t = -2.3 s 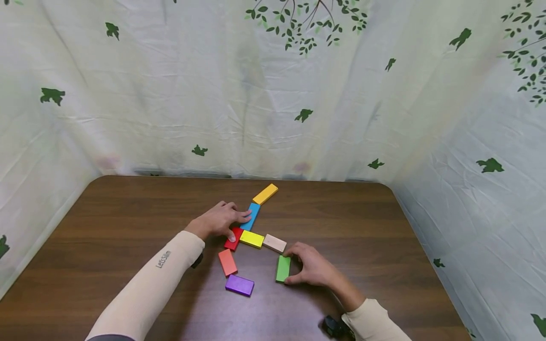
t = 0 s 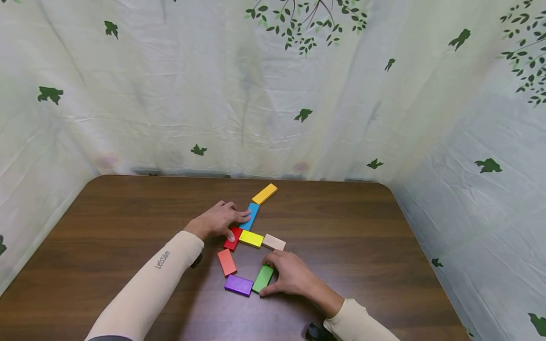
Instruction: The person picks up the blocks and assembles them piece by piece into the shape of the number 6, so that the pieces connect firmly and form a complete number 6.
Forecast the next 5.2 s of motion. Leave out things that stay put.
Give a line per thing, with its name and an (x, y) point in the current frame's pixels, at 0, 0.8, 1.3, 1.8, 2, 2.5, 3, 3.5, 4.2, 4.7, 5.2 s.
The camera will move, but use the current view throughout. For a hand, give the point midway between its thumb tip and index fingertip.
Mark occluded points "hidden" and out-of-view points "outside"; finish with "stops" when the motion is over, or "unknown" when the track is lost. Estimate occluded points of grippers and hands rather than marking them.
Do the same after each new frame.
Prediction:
pale beige rectangular block: (274, 242) (274, 242) (274, 243) (274, 243) (274, 243) (273, 245) (272, 249) (270, 252) (269, 253) (269, 253) hidden
right hand: (253, 280) (265, 245) (265, 244) (266, 243) (266, 243) (267, 244) (266, 248) (264, 252) stops

